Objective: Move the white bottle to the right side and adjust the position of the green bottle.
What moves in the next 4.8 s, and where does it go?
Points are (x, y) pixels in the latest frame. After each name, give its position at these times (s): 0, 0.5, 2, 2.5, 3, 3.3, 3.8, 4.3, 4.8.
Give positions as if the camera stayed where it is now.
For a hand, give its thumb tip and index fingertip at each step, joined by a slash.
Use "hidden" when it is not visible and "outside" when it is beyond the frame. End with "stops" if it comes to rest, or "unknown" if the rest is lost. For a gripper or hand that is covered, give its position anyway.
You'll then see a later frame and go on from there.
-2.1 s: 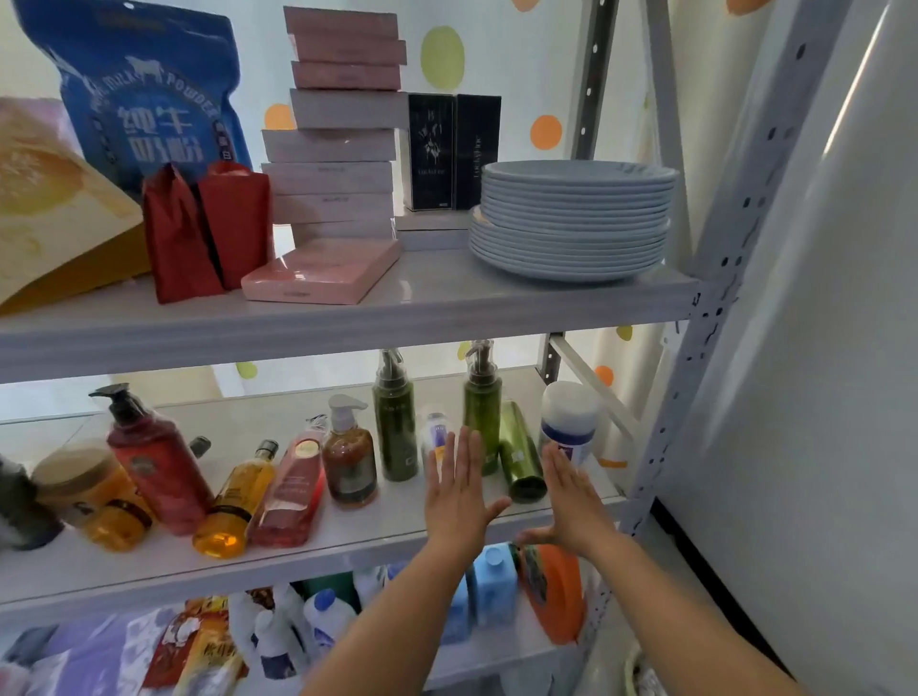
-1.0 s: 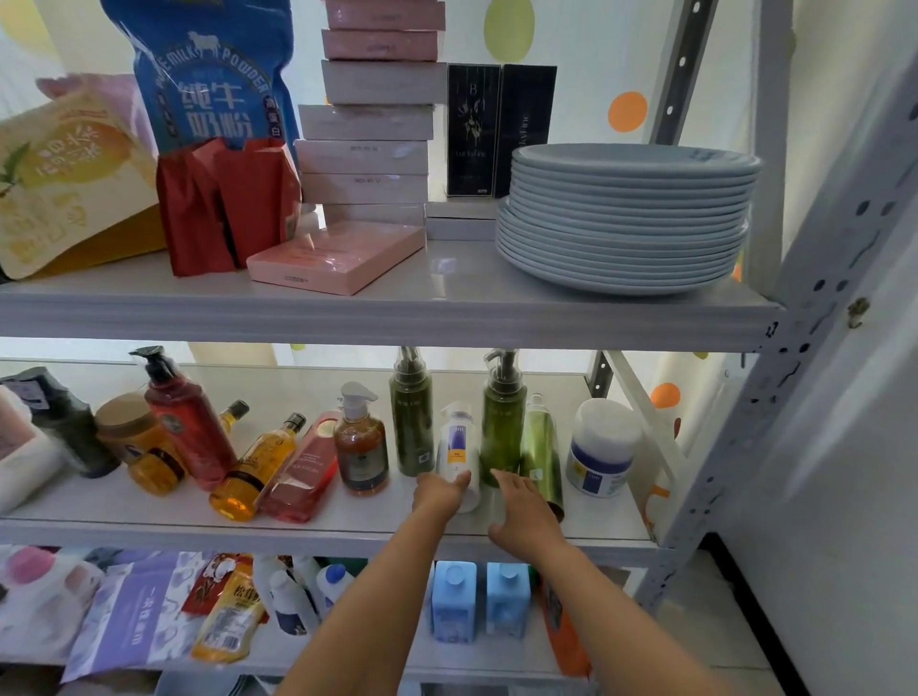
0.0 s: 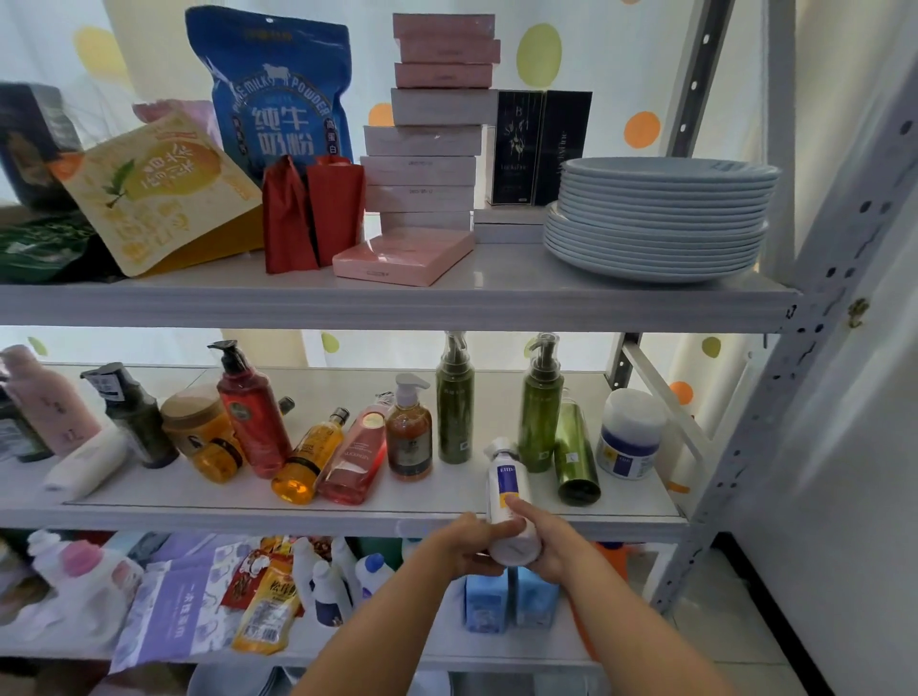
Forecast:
white lotion bottle with purple and yellow label: (509, 501) (535, 517) (615, 459) (605, 459) (604, 459) (597, 457) (594, 458) (581, 457) (574, 453)
tall olive green pump bottle: (539, 409) (539, 409) (539, 409) (539, 409) (529, 405) (520, 406) (505, 407) stops
light green bottle with clear cap: (574, 452) (574, 452) (574, 452) (574, 452) (574, 452) (574, 452) (574, 452) (545, 429) (538, 432)
left hand: (525, 524)/(507, 533) (563, 568)/(532, 549) (577, 471)/(581, 429) (570, 469)/(544, 450) (548, 433)/(518, 428) (535, 431)/(511, 429) (520, 436)/(485, 455) (546, 454)/(521, 475) (547, 457)/(505, 463)
right hand: (497, 505)/(498, 519) (518, 548)/(529, 547) (607, 473)/(603, 472) (598, 461)/(590, 464) (598, 463)/(591, 465) (593, 466)/(580, 461) (587, 464)/(578, 461) (574, 462)/(568, 465) (570, 447)/(587, 464)

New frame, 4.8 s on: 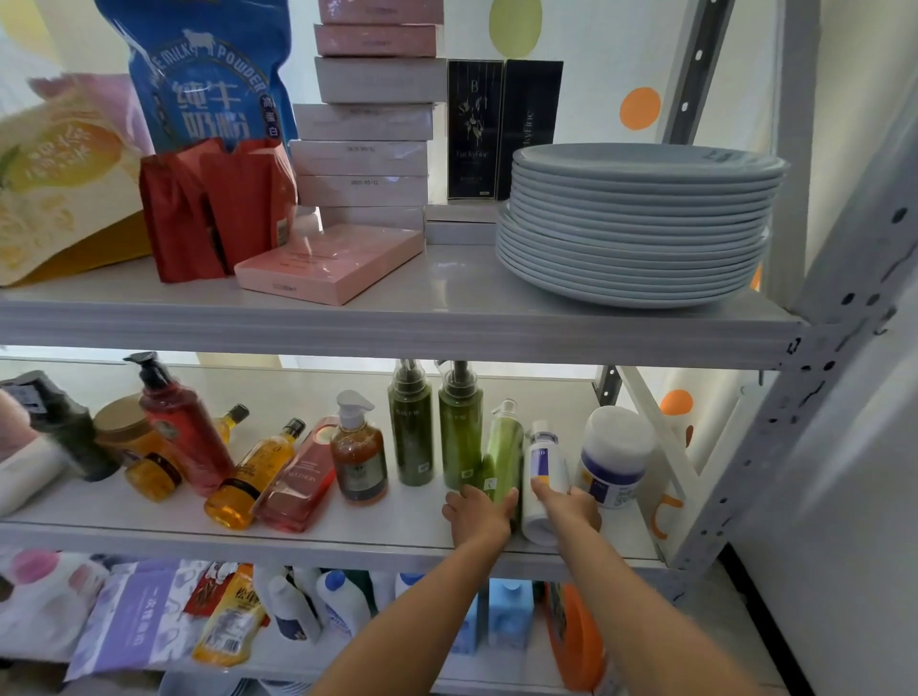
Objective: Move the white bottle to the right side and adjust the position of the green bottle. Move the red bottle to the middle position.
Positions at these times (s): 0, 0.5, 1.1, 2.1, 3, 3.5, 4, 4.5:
light green bottle with clear cap: (502, 459) (497, 482) stops
red pump bottle: (184, 432) (184, 432) (184, 432) (184, 432) (184, 432) (184, 433) (178, 439) (152, 455)
left hand: (510, 487)/(466, 490) (450, 553)/(408, 477) (322, 590)/(283, 495) (332, 463)/(322, 410) (213, 522)/(210, 474) (187, 425)/(154, 396) (185, 430)/(161, 410) (156, 426)/(147, 412)
right hand: (538, 476)/(559, 494) (446, 511)/(495, 459) (299, 578)/(350, 485) (335, 530)/(373, 460) (197, 545)/(263, 463) (158, 498)/(230, 423) (150, 493)/(213, 438) (133, 472)/(169, 453)

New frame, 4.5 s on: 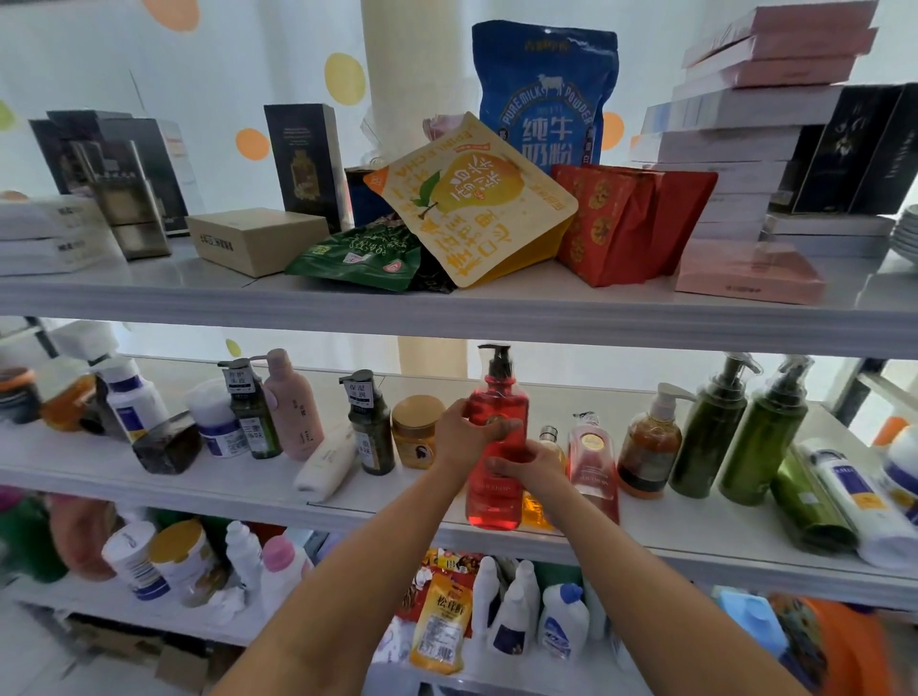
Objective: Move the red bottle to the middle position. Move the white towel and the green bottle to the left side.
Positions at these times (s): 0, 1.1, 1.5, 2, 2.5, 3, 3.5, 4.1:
red pump bottle: (496, 448) (587, 449) (575, 434) (541, 425) (548, 427) stops
amber bottle with black label: (541, 495) (542, 461) (509, 451) stops
left hand: (515, 420)/(490, 408) (554, 526)/(563, 484) (508, 476)/(530, 448) (537, 454)/(531, 425) (541, 447)/(533, 421) (535, 485)/(506, 414) (467, 539)/(442, 455) (396, 541)/(363, 462)
right hand: (487, 462)/(497, 449) (575, 452)/(583, 441) (562, 445)/(572, 428) (530, 442)/(541, 421) (540, 450)/(546, 423) (523, 486)/(569, 435) (471, 527)/(523, 464) (385, 532)/(421, 453)

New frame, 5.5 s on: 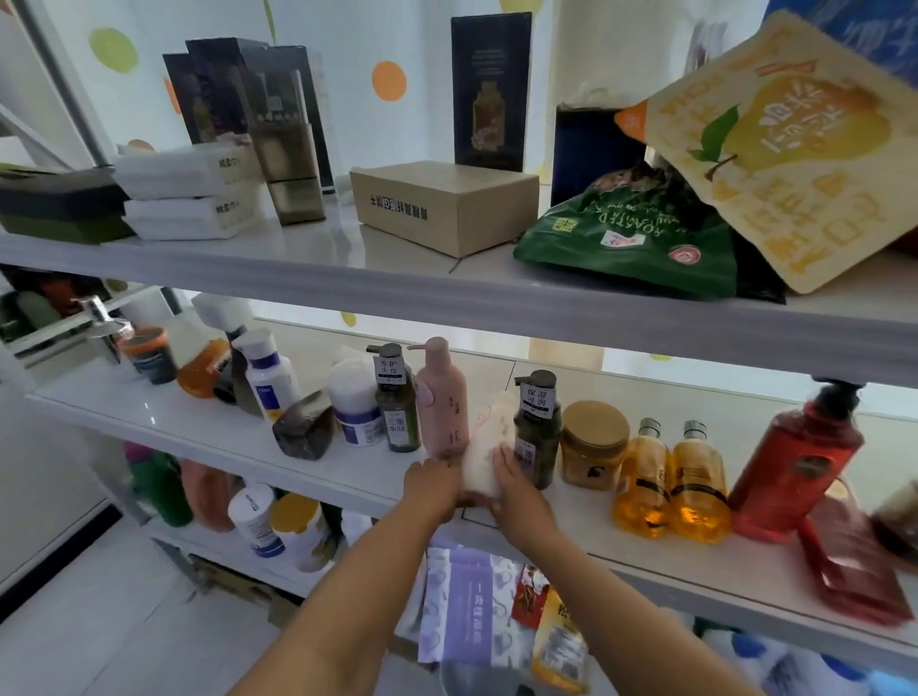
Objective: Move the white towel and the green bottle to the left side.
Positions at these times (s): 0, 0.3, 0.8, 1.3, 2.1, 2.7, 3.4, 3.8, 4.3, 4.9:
white bottle with pink print: (488, 451) (482, 442) (468, 426) (468, 426) (468, 426) (468, 426) (468, 426) (461, 434) (494, 418) (496, 437)
dark green pump bottle with tag: (536, 431) (536, 431) (536, 431) (534, 430) (538, 430) (510, 415) (430, 428) (392, 429) stops
left hand: (483, 496)/(459, 455) (485, 493)/(458, 459) (486, 479)/(472, 451) (513, 450)/(500, 388) (535, 447)/(528, 417) (506, 431)/(488, 401) (427, 450)/(419, 404) (396, 449)/(386, 403) stops
right hand: (485, 491)/(496, 438) (489, 487)/(498, 437) (495, 494)/(521, 451) (528, 428)/(574, 389) (527, 426)/(555, 394) (505, 431)/(518, 387) (432, 470)/(456, 433) (442, 447)/(449, 436) (478, 460)/(486, 434) (427, 407)/(457, 400)

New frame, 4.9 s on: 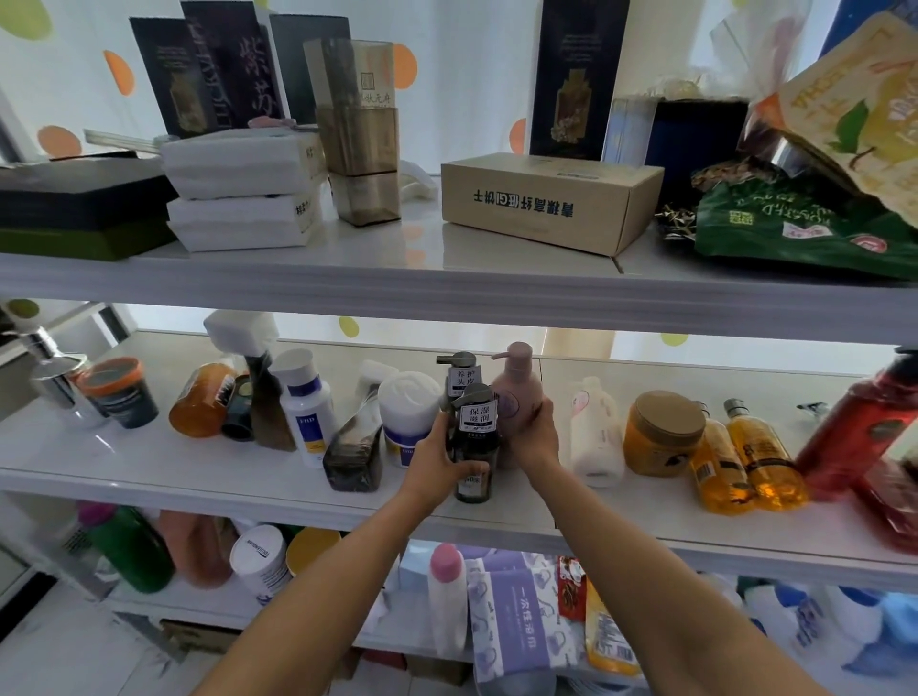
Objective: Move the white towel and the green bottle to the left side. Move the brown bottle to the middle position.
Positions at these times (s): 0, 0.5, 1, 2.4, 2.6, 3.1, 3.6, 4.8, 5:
dark green pump bottle with tag: (475, 443) (480, 445) (500, 444) (511, 418) stops
pink pump bottle: (518, 400) (565, 407) stops
left hand: (488, 467)/(465, 414) (491, 467)/(468, 428) (510, 463)/(482, 429) (488, 464)/(490, 467) (492, 462)/(493, 467) (485, 478)/(473, 460) (381, 480)/(375, 472) (318, 434)/(297, 437) (319, 438)/(310, 458)
right hand: (503, 418)/(529, 406) (536, 424)/(584, 415) (548, 447)/(589, 432) (510, 475)/(516, 459) (509, 474)/(513, 457) (500, 492)/(511, 471) (389, 512)/(393, 482) (322, 474)/(365, 449) (317, 465)/(363, 444)

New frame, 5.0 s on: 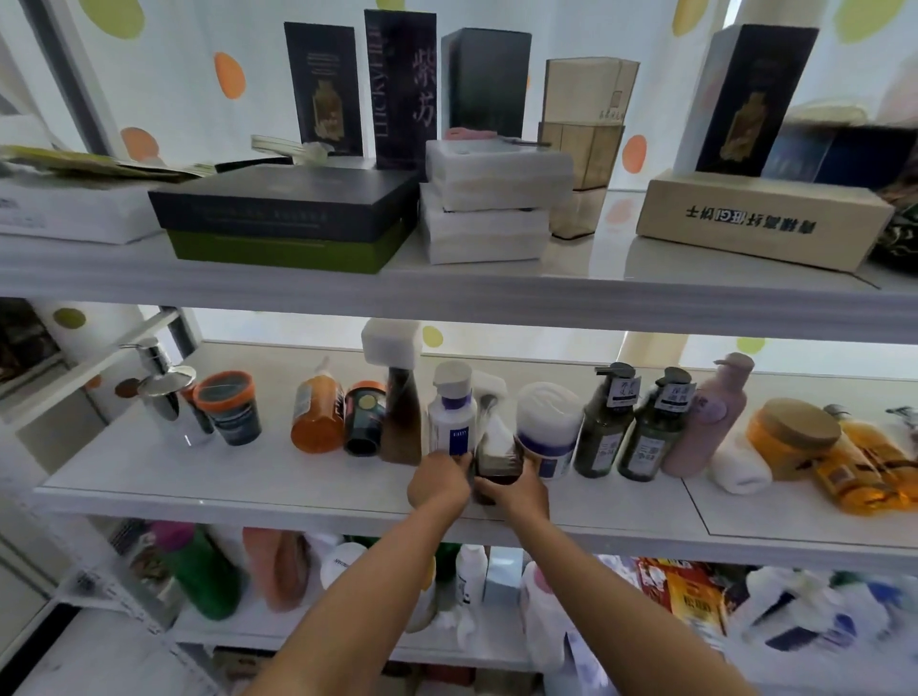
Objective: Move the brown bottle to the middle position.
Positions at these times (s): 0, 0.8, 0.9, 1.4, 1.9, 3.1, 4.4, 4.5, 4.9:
brown spray bottle with white top: (496, 443) (498, 448) (498, 447) (500, 441) (506, 441) (413, 490) (369, 529) (369, 529) (376, 530)
left hand: (464, 452)/(449, 472) (497, 462)/(483, 465) (495, 464)/(492, 480) (496, 480)/(494, 475) (511, 491)/(505, 484) (403, 555)/(417, 541) (345, 601)/(369, 572) (348, 601)/(371, 572) (359, 597)/(373, 571)
right hand: (472, 479)/(505, 456) (509, 466)/(514, 471) (508, 470)/(512, 467) (511, 493)/(519, 478) (524, 498)/(524, 483) (449, 542)/(442, 528) (426, 453)/(464, 430) (426, 452)/(463, 433) (431, 447)/(469, 437)

